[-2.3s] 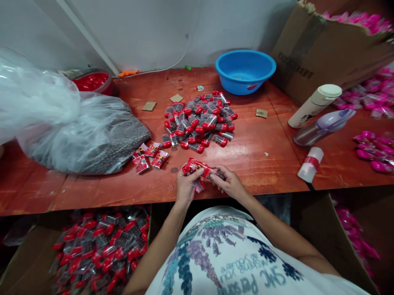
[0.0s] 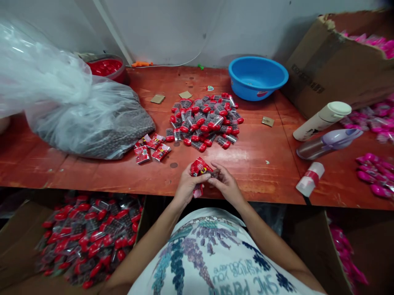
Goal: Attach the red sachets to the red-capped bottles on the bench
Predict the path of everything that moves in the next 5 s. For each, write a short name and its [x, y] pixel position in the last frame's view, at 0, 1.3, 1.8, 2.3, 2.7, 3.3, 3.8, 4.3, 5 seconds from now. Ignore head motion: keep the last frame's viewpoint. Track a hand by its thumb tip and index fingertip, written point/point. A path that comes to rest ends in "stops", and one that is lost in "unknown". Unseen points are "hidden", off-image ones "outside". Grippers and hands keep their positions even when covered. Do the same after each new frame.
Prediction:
bunch of red sachets: [198, 170] [182, 169] [179, 170] [182, 172] [184, 173] [183, 171] [187, 172] [189, 169] [198, 176]
red-capped bottle: [210, 170] [248, 162] stops
red-capped bottle: [199, 146] [199, 146] [197, 146] [206, 171] [210, 169] [203, 177] [202, 176] [205, 175] [209, 174]
left hand: [209, 175]/[203, 166] [188, 167]/[186, 165] [183, 167]/[178, 162] [186, 165]/[184, 164] [187, 166]/[184, 166] [190, 166]/[186, 161] [199, 177]/[193, 161] [201, 173]/[194, 160] [207, 175]/[203, 169]
right hand: [211, 180]/[212, 163] [193, 163]/[189, 163] [200, 151]/[193, 147] [204, 175]/[202, 169] [210, 168]/[208, 161] [203, 176]/[201, 169] [203, 178]/[204, 173] [205, 182]/[203, 167] [211, 178]/[210, 168]

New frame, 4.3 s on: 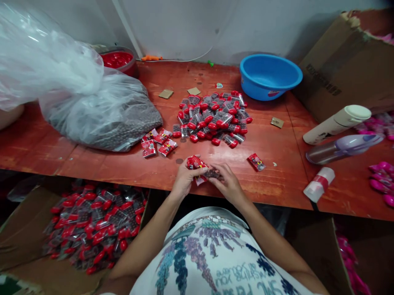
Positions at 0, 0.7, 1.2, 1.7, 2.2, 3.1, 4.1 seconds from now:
bunch of red sachets: [195, 166] [204, 173] [198, 167] [185, 163] [184, 164] [190, 164] [192, 160]
red-capped bottle: [211, 172] [216, 171] [251, 159] stops
red-capped bottle: [215, 139] [215, 139] [215, 139] [217, 139] [207, 164] [208, 170] [210, 169]
left hand: [207, 169]/[200, 157] [213, 173]/[209, 166] [205, 165]/[199, 157] [189, 157]/[183, 153] [189, 157]/[184, 156] [201, 165]/[192, 151] [205, 169]/[197, 163]
right hand: [211, 179]/[210, 165] [217, 176]/[216, 166] [217, 169]/[216, 163] [218, 143]/[213, 139] [209, 168]/[205, 163] [209, 175]/[203, 168] [212, 173]/[209, 169]

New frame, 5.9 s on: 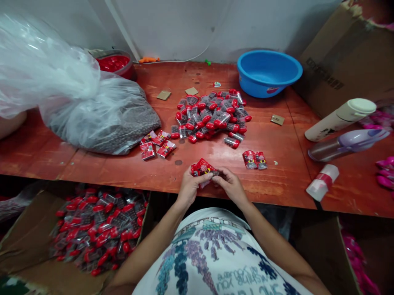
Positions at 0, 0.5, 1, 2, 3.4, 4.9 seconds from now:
bunch of red sachets: [199, 170] [204, 171] [192, 166] [187, 167] [187, 167] [194, 164]
red-capped bottle: [212, 170] [249, 162] stops
red-capped bottle: [231, 142] [231, 142] [231, 141] [207, 166] [209, 169] [213, 172]
left hand: [212, 175]/[206, 168] [210, 172]/[205, 160] [197, 162]/[193, 160] [192, 161]/[190, 160] [192, 163]/[190, 161] [207, 171]/[198, 157]
right hand: [213, 177]/[212, 170] [235, 171]/[237, 163] [226, 146]/[225, 139] [207, 174]/[206, 160] [206, 176]/[205, 162] [211, 177]/[211, 169]

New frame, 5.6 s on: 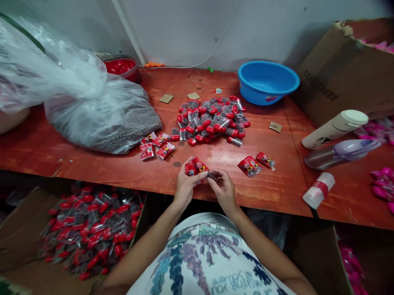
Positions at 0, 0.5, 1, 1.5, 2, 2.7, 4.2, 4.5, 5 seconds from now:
bunch of red sachets: [193, 167] [194, 172] [198, 175] [193, 168] [185, 164] [185, 165] [190, 162] [190, 164] [193, 167]
red-capped bottle: [208, 172] [206, 174] [242, 165] stops
red-capped bottle: [235, 141] [235, 141] [235, 141] [235, 141] [210, 162] [206, 173] [205, 172] [203, 173] [206, 173]
left hand: [205, 173]/[193, 158] [206, 174]/[198, 161] [203, 173]/[198, 161] [199, 165]/[191, 157] [188, 161]/[185, 159] [190, 160]/[185, 159] [202, 168]/[194, 159] [202, 173]/[195, 156] [205, 173]/[196, 159]
right hand: [210, 179]/[213, 170] [211, 184]/[211, 171] [238, 172]/[241, 162] [223, 151]/[220, 145] [210, 166]/[207, 160] [208, 177]/[205, 169] [208, 180]/[207, 169] [209, 180]/[209, 174] [209, 180]/[208, 173]

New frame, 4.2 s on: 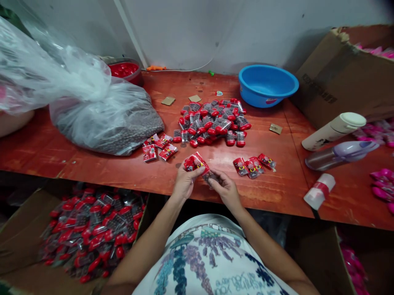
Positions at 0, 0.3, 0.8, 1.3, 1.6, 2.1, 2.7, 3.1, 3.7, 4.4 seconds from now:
bunch of red sachets: [193, 163] [194, 164] [196, 168] [198, 169] [196, 172] [200, 167] [188, 170] [188, 171] [184, 171] [185, 167]
red-capped bottle: [207, 173] [206, 173] [209, 173] [210, 172] [222, 171] [234, 169] stops
red-capped bottle: [230, 138] [230, 138] [230, 138] [230, 138] [230, 138] [230, 138] [221, 148] [217, 155] [201, 168] [202, 175]
left hand: [205, 168]/[197, 160] [206, 173]/[198, 157] [208, 174]/[199, 160] [209, 173]/[201, 161] [204, 170]/[202, 161] [207, 167]/[203, 159] [191, 164]/[190, 161] [190, 164]/[189, 163] [187, 164]/[185, 163] [191, 163]/[187, 162]
right hand: [211, 181]/[209, 170] [212, 181]/[211, 175] [212, 181]/[211, 173] [211, 183]/[211, 169] [226, 178]/[226, 169] [209, 171]/[206, 161] [222, 149]/[215, 150] [219, 151]/[215, 150] [205, 172]/[200, 166] [204, 179]/[198, 172]

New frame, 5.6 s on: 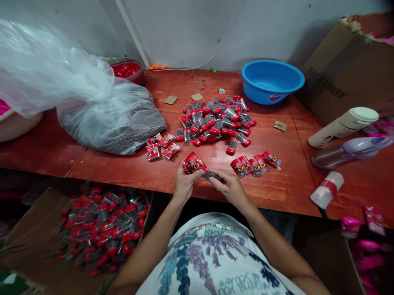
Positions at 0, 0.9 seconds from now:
bunch of red sachets: [192, 164] [200, 167]
left hand: [204, 170]/[196, 162] [210, 173]/[204, 164]

